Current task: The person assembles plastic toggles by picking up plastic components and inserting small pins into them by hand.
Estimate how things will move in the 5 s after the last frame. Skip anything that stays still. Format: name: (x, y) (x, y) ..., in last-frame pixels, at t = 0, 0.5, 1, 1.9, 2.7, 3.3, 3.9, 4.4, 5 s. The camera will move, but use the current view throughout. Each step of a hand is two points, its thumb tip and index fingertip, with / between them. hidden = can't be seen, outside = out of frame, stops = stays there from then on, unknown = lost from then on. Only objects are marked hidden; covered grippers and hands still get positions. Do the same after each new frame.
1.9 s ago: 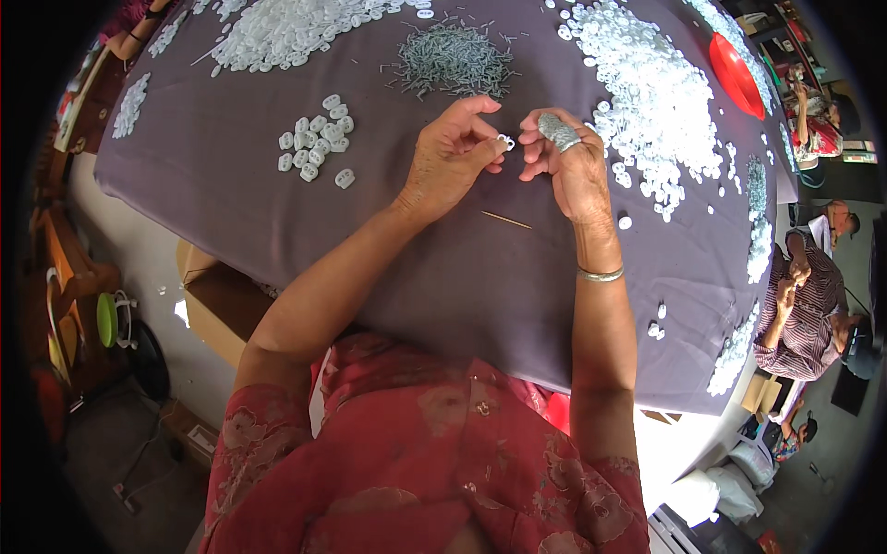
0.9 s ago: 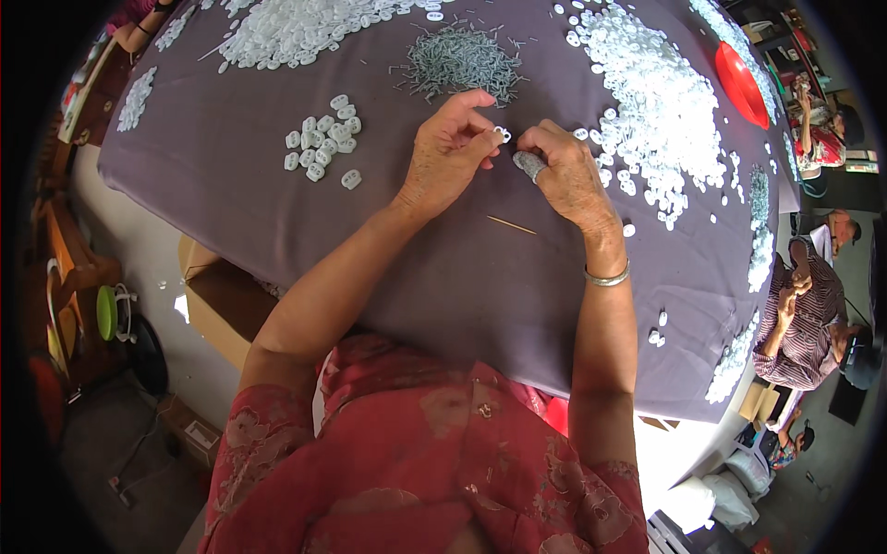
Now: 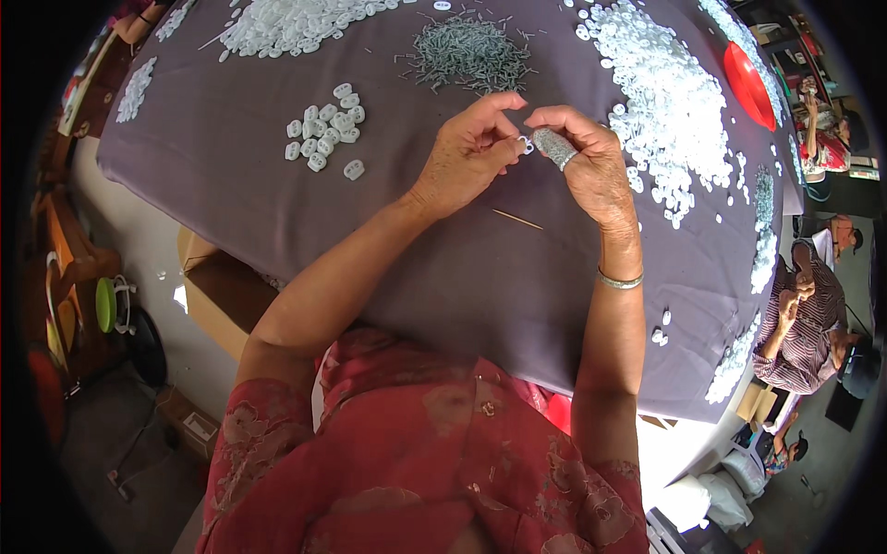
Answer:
white oval two-hole toggle shell: (613, 213) (613, 213) (613, 213) (613, 213) (613, 213) (612, 207) (549, 123) (548, 125) (540, 126)
left hand: (523, 148)/(525, 109) (524, 148)/(522, 104) (520, 148)/(516, 107) (526, 145)/(522, 107) (516, 139)/(524, 128) (520, 143)/(530, 134) stops
right hand: (547, 139)/(531, 126) (544, 145)/(527, 126) (534, 145)/(525, 127) (574, 119)/(556, 107) (635, 218)/(626, 201) (612, 212)/(617, 203) (559, 131)/(553, 115) stops

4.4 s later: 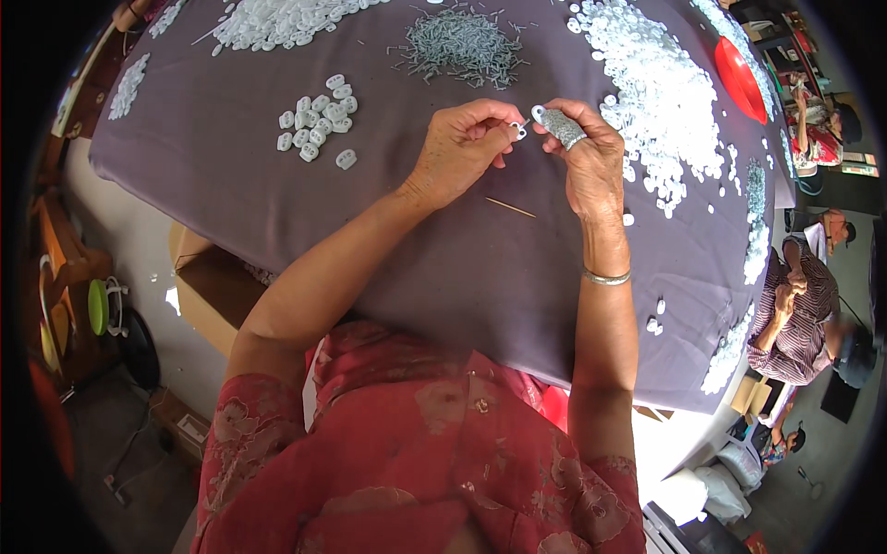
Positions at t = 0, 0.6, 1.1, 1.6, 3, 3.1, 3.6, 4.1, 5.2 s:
white oval two-hole toggle shell: (539, 114) (532, 114) (532, 114) (532, 113) (527, 115) (527, 115) (520, 120) (520, 124) (517, 139)
left hand: (516, 132)/(526, 123) (517, 133)/(525, 124) (517, 134)/(525, 126) (516, 133)/(524, 125) (517, 133)/(524, 125) (517, 133)/(524, 125) (513, 130)/(513, 101) (510, 132)/(517, 110) (507, 125)/(521, 120)
right hand: (551, 118)/(544, 105) (546, 120)/(538, 107) (545, 120)/(538, 109) (543, 117)/(539, 107) (539, 118)/(536, 107) (538, 119)/(535, 108) (533, 124)/(527, 113) (520, 140)/(519, 125) (510, 148)/(523, 134)

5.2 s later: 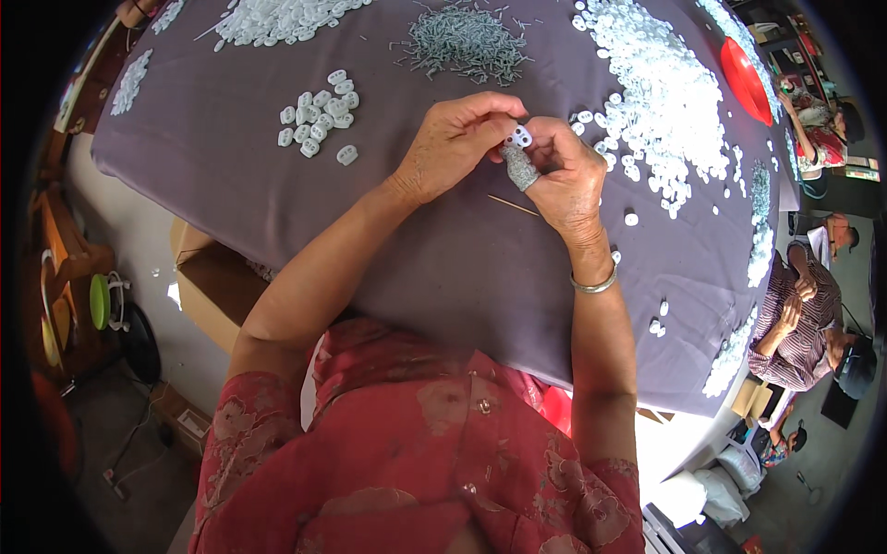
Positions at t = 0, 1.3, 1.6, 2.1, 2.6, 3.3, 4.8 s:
white oval two-hole toggle shell: (520, 136) (517, 140) (515, 139) (513, 140) (513, 147) (498, 160) (472, 170)
left hand: (510, 121)/(524, 117) (497, 133)/(510, 115) (500, 138)/(512, 115) (502, 139)/(509, 105) (498, 140)/(513, 112) (495, 150)/(508, 122) (469, 166)/(491, 136)
right hand: (513, 145)/(526, 131) (507, 150)/(517, 128) (503, 151)/(516, 125) (494, 152)/(512, 126) (497, 155)/(514, 131) (478, 167)/(497, 146) (460, 175)/(471, 157)

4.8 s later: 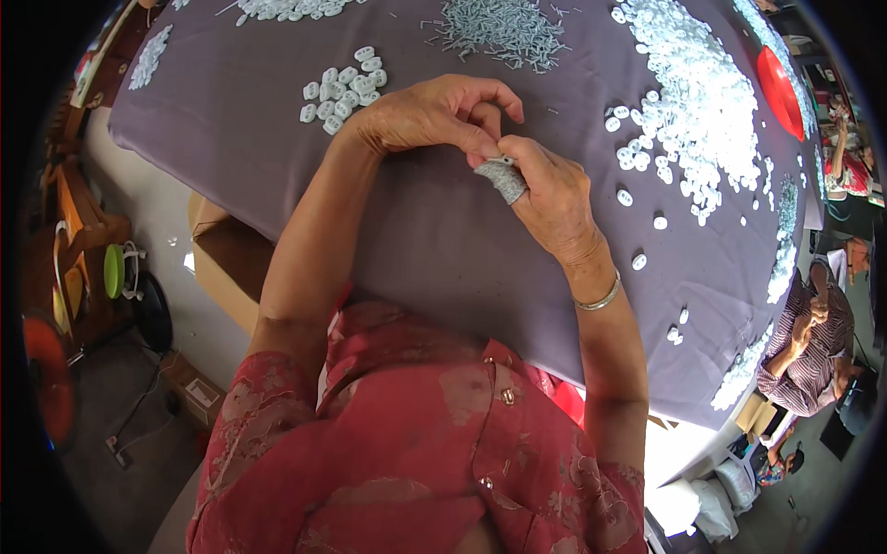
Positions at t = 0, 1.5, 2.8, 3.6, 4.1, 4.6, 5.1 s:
left hand: (499, 156)/(523, 126) (353, 71)/(353, 55) (542, 135)/(544, 121) (543, 141)/(547, 127) (547, 139)/(549, 125) (555, 137)/(557, 126) (559, 146)/(567, 119)
right hand: (488, 164)/(502, 146) (733, 143)/(698, 124) (710, 222)/(709, 203) (676, 204)/(679, 186) (644, 194)/(651, 187) (640, 187)/(637, 177) (584, 144)/(574, 129)

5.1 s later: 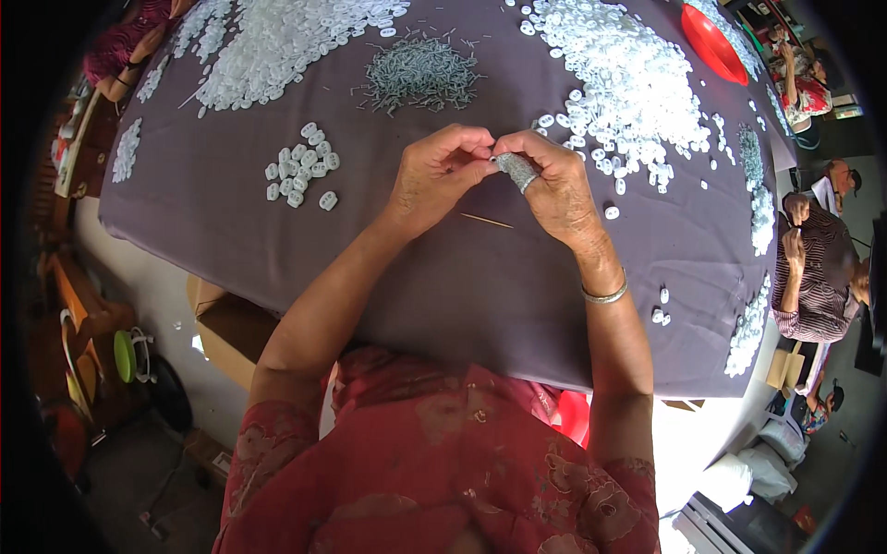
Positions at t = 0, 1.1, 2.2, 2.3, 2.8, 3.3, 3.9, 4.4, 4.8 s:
small white plastic toggle insert: (493, 158) (486, 154) (432, 112) (432, 111) (445, 117) (484, 143) stops
left hand: (493, 169)/(494, 142) (482, 160)/(490, 149) (430, 118)/(428, 115) (431, 118)/(430, 115) (442, 120)/(441, 119) (475, 146)/(476, 144) stops
right hand: (515, 161)/(501, 150) (501, 164)/(494, 157) (488, 114)/(483, 107) (509, 114)/(504, 104) (490, 112)/(489, 107) (484, 117)/(482, 112) (491, 125)/(483, 121) stops

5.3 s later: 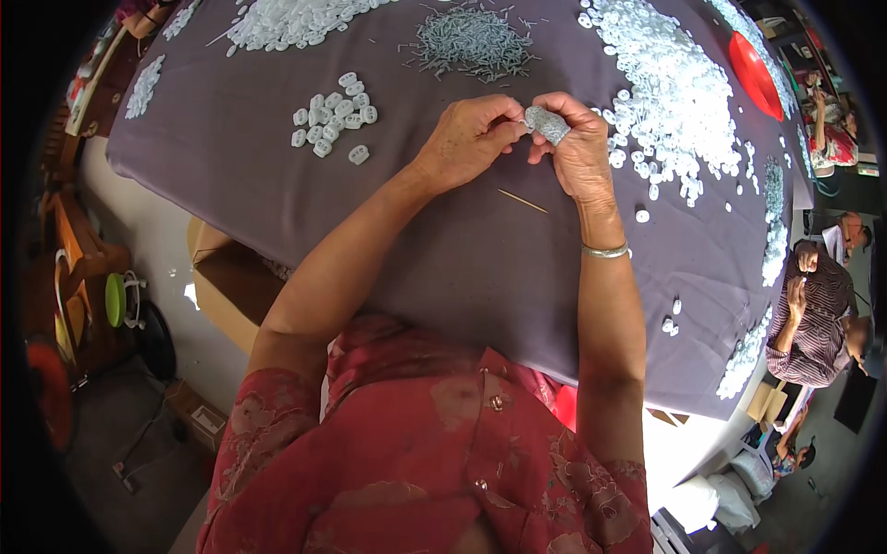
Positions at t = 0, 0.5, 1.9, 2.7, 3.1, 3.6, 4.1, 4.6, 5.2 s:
small white plastic toggle insert: (529, 129) hidden (532, 138) (534, 137) (535, 137) (534, 136) (544, 146) (535, 145) (542, 140)
right hand: (533, 114)/(529, 107) (520, 110)/(519, 100) (613, 199)/(605, 189) (617, 210)/(605, 189) (621, 215)/(605, 199) (629, 192)/(630, 180) (567, 144)/(562, 135) (546, 139)/(544, 131) (575, 137)/(563, 125)

